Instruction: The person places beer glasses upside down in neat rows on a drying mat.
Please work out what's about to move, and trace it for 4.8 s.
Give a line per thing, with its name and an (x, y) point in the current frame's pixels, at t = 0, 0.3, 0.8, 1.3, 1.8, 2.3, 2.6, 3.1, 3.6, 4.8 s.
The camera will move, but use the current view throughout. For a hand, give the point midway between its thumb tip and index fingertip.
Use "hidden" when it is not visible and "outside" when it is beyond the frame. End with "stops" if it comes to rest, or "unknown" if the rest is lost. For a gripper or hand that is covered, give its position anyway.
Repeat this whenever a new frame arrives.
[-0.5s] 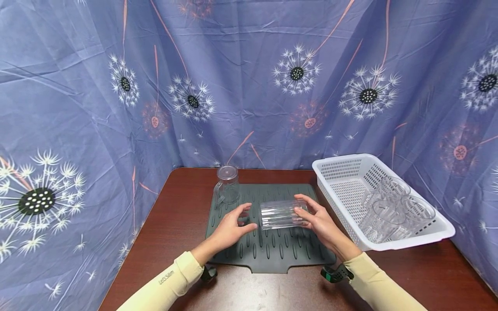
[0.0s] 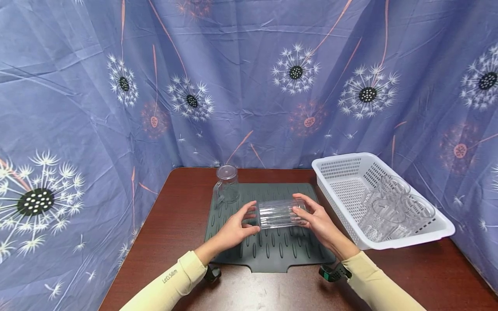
clear ribbed beer glass: (280, 214) (277, 215) (276, 215) (278, 214) (274, 215) (268, 213) (265, 213) (262, 210) (261, 207) (259, 198)
left hand: (264, 215) (266, 215) (268, 214) (269, 212) (267, 212) (262, 210) (260, 208) (258, 204) (259, 201) (263, 193)
right hand: (297, 202) (293, 203) (292, 204) (293, 204) (291, 207) (301, 209) (310, 210) (335, 206) (358, 206) (365, 217)

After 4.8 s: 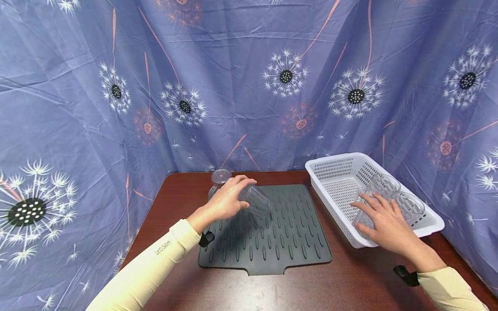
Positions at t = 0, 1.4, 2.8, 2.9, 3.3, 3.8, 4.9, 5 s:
clear ribbed beer glass: (254, 200) (253, 189) stops
left hand: (257, 195) (261, 180) (262, 180) (264, 180) (264, 179) (264, 179) (262, 191) (262, 194)

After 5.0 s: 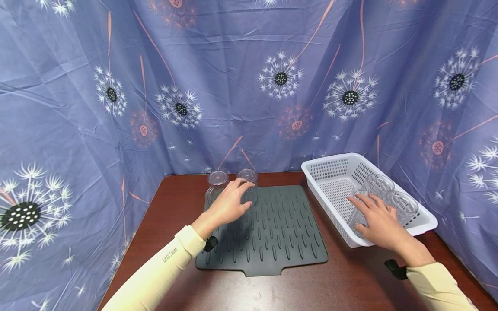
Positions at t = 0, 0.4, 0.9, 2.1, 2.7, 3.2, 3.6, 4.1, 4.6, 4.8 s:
clear ribbed beer glass: (365, 218) (365, 218) (365, 218) (365, 218) (363, 218) (363, 218) (362, 216) (358, 209) (356, 203) (354, 200)
left hand: (258, 194) (255, 207) (253, 221) (248, 236) (247, 241) stops
right hand: (358, 212) (358, 211) (358, 211) (359, 213) (359, 213) (360, 213) (360, 211) (361, 203) (363, 198) (364, 195)

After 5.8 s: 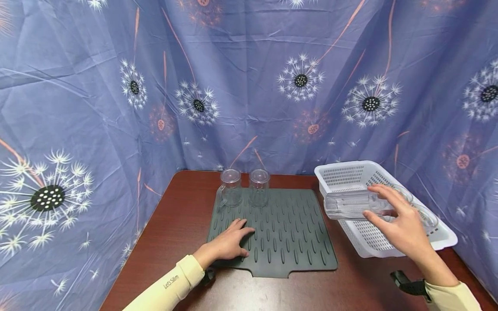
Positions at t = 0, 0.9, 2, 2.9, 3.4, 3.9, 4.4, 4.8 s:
clear ribbed beer glass: (352, 205) (334, 213) (300, 226) (287, 229) stops
left hand: (256, 244) (257, 243) (262, 240) (275, 230) (276, 229) (277, 226) (279, 223) (282, 220)
right hand: (373, 201) (356, 207) (321, 217) (306, 221) (303, 222) (305, 224) (311, 222) (328, 217)

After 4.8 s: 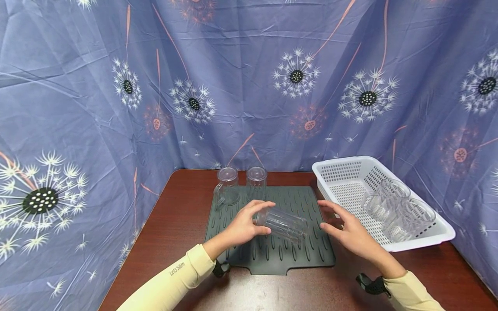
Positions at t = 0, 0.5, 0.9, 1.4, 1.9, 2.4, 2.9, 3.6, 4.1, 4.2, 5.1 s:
clear ribbed beer glass: (283, 224) (286, 219) (285, 217) (286, 213) (286, 209) (288, 203) (289, 197) (291, 191) (292, 189) (291, 189) (289, 186)
left hand: (279, 218) (283, 213) (285, 210) (288, 204) (291, 202) (296, 195) (298, 188) (301, 182) stops
right hand: (324, 214) (349, 208) (365, 205) (378, 202) (392, 201) (397, 203) (401, 205) stops

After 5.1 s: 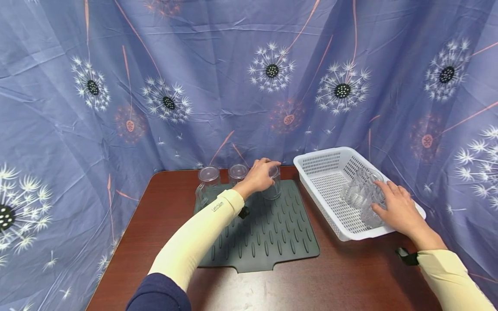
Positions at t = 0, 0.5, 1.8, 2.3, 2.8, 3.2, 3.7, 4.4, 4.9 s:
left hand: (283, 173) (283, 173) (280, 174) (275, 181) (264, 196) (256, 208) (243, 221) (234, 226) (233, 234)

